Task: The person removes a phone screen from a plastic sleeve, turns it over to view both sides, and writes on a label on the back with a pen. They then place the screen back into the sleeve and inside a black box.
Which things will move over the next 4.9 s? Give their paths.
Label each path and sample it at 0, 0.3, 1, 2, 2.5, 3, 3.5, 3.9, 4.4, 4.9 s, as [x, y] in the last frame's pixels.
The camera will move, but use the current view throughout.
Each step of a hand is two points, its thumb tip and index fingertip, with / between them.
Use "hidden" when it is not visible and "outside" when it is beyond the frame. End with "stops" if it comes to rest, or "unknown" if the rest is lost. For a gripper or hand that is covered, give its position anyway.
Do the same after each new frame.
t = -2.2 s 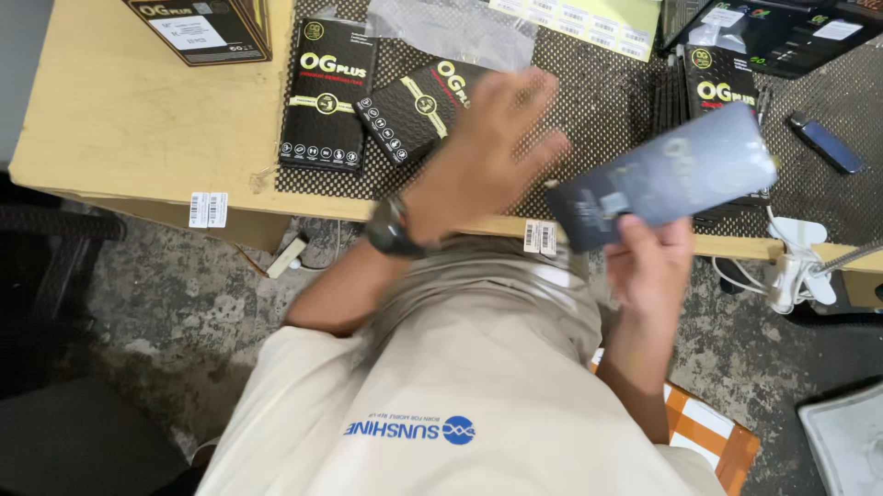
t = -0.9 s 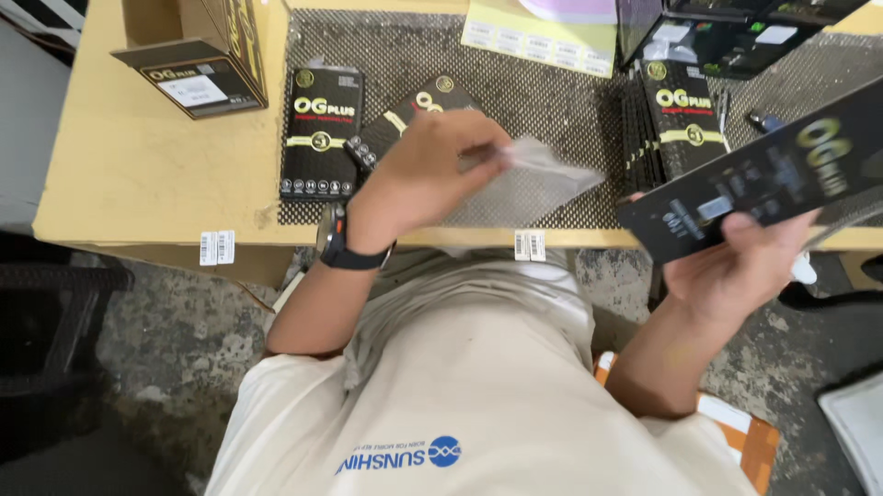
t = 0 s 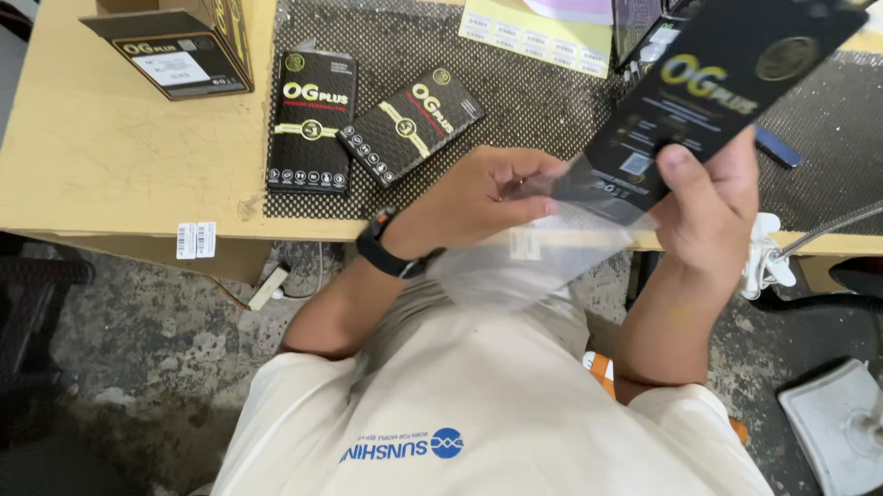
phone screen with black OG Plus film: [704, 96] [666, 109] [575, 206] [572, 252] [579, 260] [641, 238] [659, 251] [639, 251] hidden hidden
clear plastic sleeve: [531, 255] [562, 225] [579, 194] [575, 248] [583, 255] [644, 234] [672, 249] [659, 250] [702, 280] [760, 189]
black OG Plus screen box: [410, 127] [410, 127] [410, 127] [410, 127] [410, 127] [423, 139] [498, 197] [535, 219] [613, 269] [691, 203]
left hand: [558, 214]/[571, 192] [570, 188]/[585, 172] [574, 160]/[592, 129] [513, 218]/[516, 218] [521, 238]/[529, 208] [456, 184]/[427, 112] [471, 223]/[536, 170] [516, 272]/[566, 193] [568, 309]/[633, 237] [673, 285]/[670, 160]
right hand: [670, 158]/[687, 97] [650, 173]/[639, 141] [637, 181]/[637, 149] [684, 238]/[651, 231] [633, 250]/[642, 237] [711, 240]/[715, 232] [729, 234]/[737, 229] [670, 243]/[683, 240] [659, 306]/[644, 267] [632, 299]/[656, 237]

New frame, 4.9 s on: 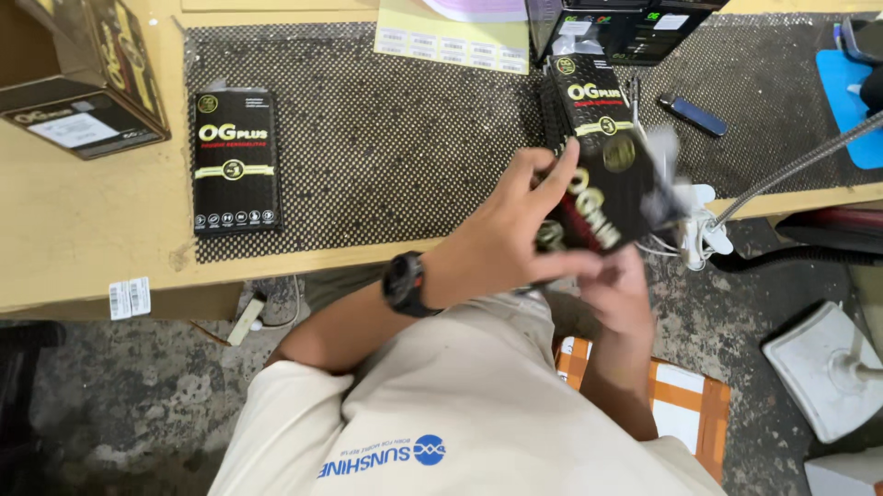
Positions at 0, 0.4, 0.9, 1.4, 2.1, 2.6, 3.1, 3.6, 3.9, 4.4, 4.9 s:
black OG Plus screen box: [600, 196] [633, 108] [593, 114] [593, 133] stops
black OG Plus screen box: [235, 161] [235, 161] [235, 161] [235, 161] [284, 160] [449, 213] [281, 173] [275, 178] stops
clear plastic sleeve: hidden hidden hidden hidden hidden [519, 201] [618, 190] [552, 181] [539, 176] [514, 212] [468, 168]
phone screen with yellow back: hidden hidden hidden hidden hidden hidden [612, 188] [552, 188] [551, 172] [558, 195] [684, 127]
left hand: [595, 278]/[575, 156] [608, 224]/[602, 146] [603, 234]/[588, 143] [428, 216]/[401, 156] [315, 195]/[264, 158] [434, 255]/[443, 191] [406, 234]/[352, 121] [464, 223]/[488, 211] [484, 263]/[489, 263] [459, 236]/[464, 213] [422, 190]/[420, 142]
right hand: [578, 290]/[592, 226] [646, 127]/[668, 67] [615, 131]/[642, 97] [601, 159]/[625, 120] [473, 234]/[451, 211] [532, 208]/[505, 232] [711, 202]/[693, 173] [612, 161]/[613, 139] [591, 157]/[598, 143] [646, 188]/[585, 179] [747, 162]/[730, 120]

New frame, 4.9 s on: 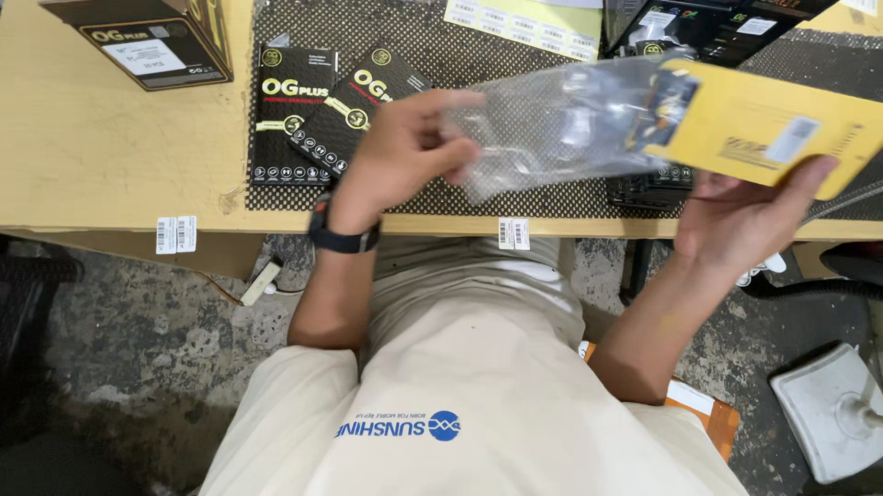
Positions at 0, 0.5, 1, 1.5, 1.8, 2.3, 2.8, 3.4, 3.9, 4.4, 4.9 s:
clear plastic sleeve: [559, 127] [428, 109] stops
phone screen with yellow back: [759, 127] [635, 127] [467, 173] [464, 208] [463, 209] [470, 167] [487, 153] [480, 144] [504, 157] [568, 122] [583, 140]
left hand: [482, 157]/[487, 107] [468, 139]/[479, 89] [531, 224]/[532, 193] [541, 246]/[547, 218] [537, 249]/[543, 217] [530, 220]/[535, 183] [520, 202]/[524, 166] [514, 186]/[517, 151] [526, 187]/[503, 112] [501, 205]/[504, 198] [510, 225]/[520, 222]
right hand: [826, 169]/[809, 125] [695, 85]/[705, 96] [605, 218]/[562, 149] [603, 219]/[575, 193] [602, 217]/[576, 195] [608, 211]/[570, 164] [575, 212]/[567, 147] [523, 244]/[565, 133] [531, 216]/[542, 135] [606, 151]/[624, 123] [698, 107]/[692, 106]

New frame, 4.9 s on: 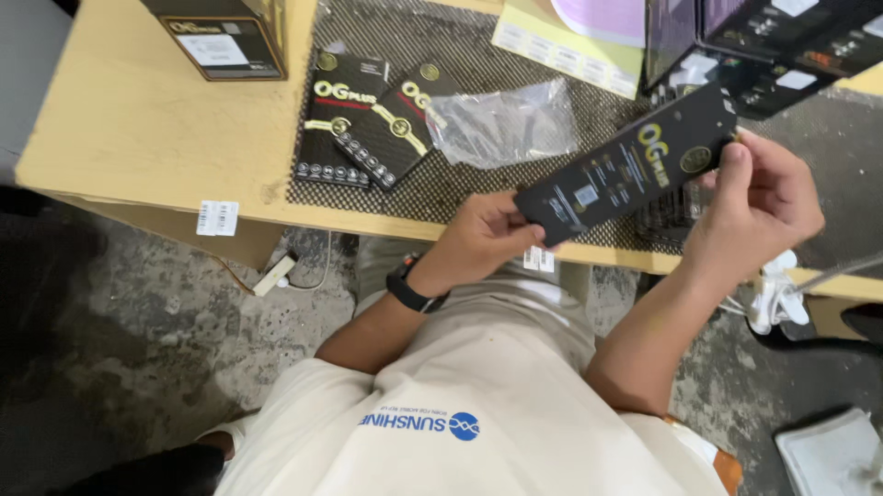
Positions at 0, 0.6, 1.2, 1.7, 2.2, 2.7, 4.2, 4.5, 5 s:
phone screen with yellow back: [628, 165] [590, 127] [560, 100] [603, 168] [608, 184] [612, 197] [635, 153] [639, 164] [629, 159]
left hand: [546, 240]/[556, 238] [548, 212]/[543, 214] [535, 208]/[525, 208] [522, 234]/[513, 240] [528, 240]/[536, 237] [530, 259]/[545, 237] [565, 252]/[567, 218] [578, 255]/[580, 219] [570, 250]/[571, 215]
right hand: [746, 145]/[740, 144] [527, 259]/[532, 274] [525, 349]/[520, 362] [746, 299]/[741, 286] [678, 263]/[674, 255] [685, 226]/[685, 175] [607, 215]/[614, 188] [616, 212]/[622, 192] [658, 201]/[625, 173]

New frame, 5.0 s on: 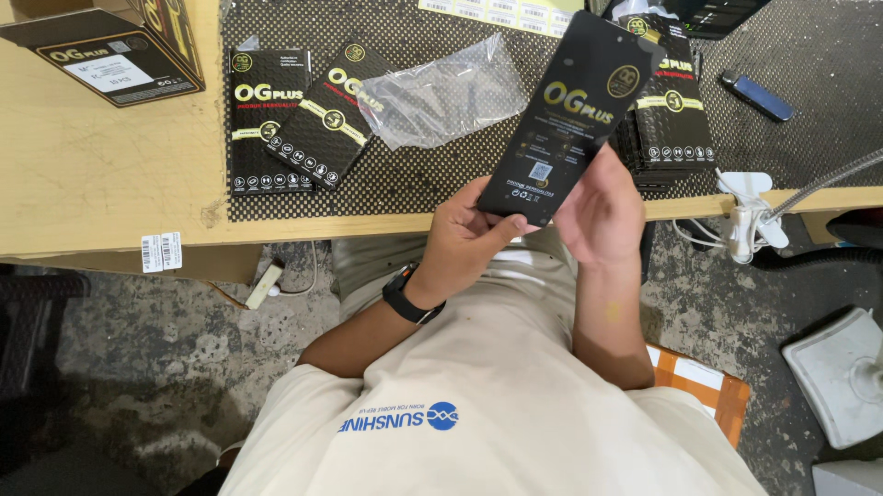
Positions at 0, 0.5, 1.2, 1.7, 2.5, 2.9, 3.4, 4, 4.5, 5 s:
phone screen with yellow back: [568, 121] [540, 99] [522, 85] [528, 122] [464, 127] [452, 127] [480, 163] [431, 189] [471, 202] [483, 201]
small white barcode label: [512, 231] [512, 231] [512, 231] [512, 231] [512, 231] [512, 231] [512, 231] [512, 231] [568, 255] [487, 219]
left hand: [527, 226]/[522, 190] [505, 215]/[496, 184] [500, 205]/[487, 178] [499, 218]/[488, 132] [448, 212]/[477, 142] [434, 197]/[450, 124] [449, 193]/[466, 142] [435, 170]/[454, 140] [482, 183]/[496, 152] [488, 186]/[493, 154]
right hand: [605, 161]/[566, 138] [575, 180]/[552, 138] [569, 192]/[531, 150] [523, 202]/[527, 168] [471, 236]/[462, 204] [468, 238]/[462, 199] [516, 236]/[501, 173] [578, 272]/[536, 250] [560, 271]/[552, 250] [460, 224]/[486, 218]

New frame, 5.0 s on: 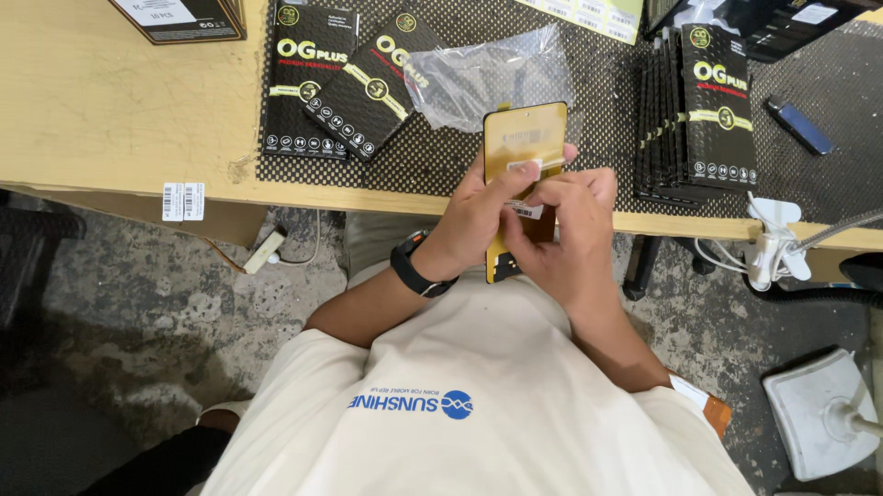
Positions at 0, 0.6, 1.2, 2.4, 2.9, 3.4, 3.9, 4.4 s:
phone screen with yellow back: [524, 190] [531, 209] [503, 192] [540, 188] [539, 192] [540, 196] [531, 192] [532, 183]
clear pen with black grip: hidden hidden [747, 106] [652, 273] [654, 275] [651, 279] [814, 223] hidden
small white barcode label: [524, 209] [520, 220] [502, 204] [532, 202] [532, 205] [533, 208] [527, 201] [533, 193]
left hand: [534, 175]/[541, 143] [541, 193]/[576, 168] [509, 179]/[541, 160] [560, 177]/[569, 133] [557, 179]/[564, 139] [560, 183]/[566, 141] [518, 176]/[586, 163] [527, 206]/[571, 132]
right hand: [501, 210]/[531, 206] [540, 218]/[654, 134] [762, 203]/[744, 161] [549, 222]/[567, 229] [549, 229]/[566, 229] [548, 227]/[566, 230] [784, 201]/[788, 220] [795, 145]/[774, 166]

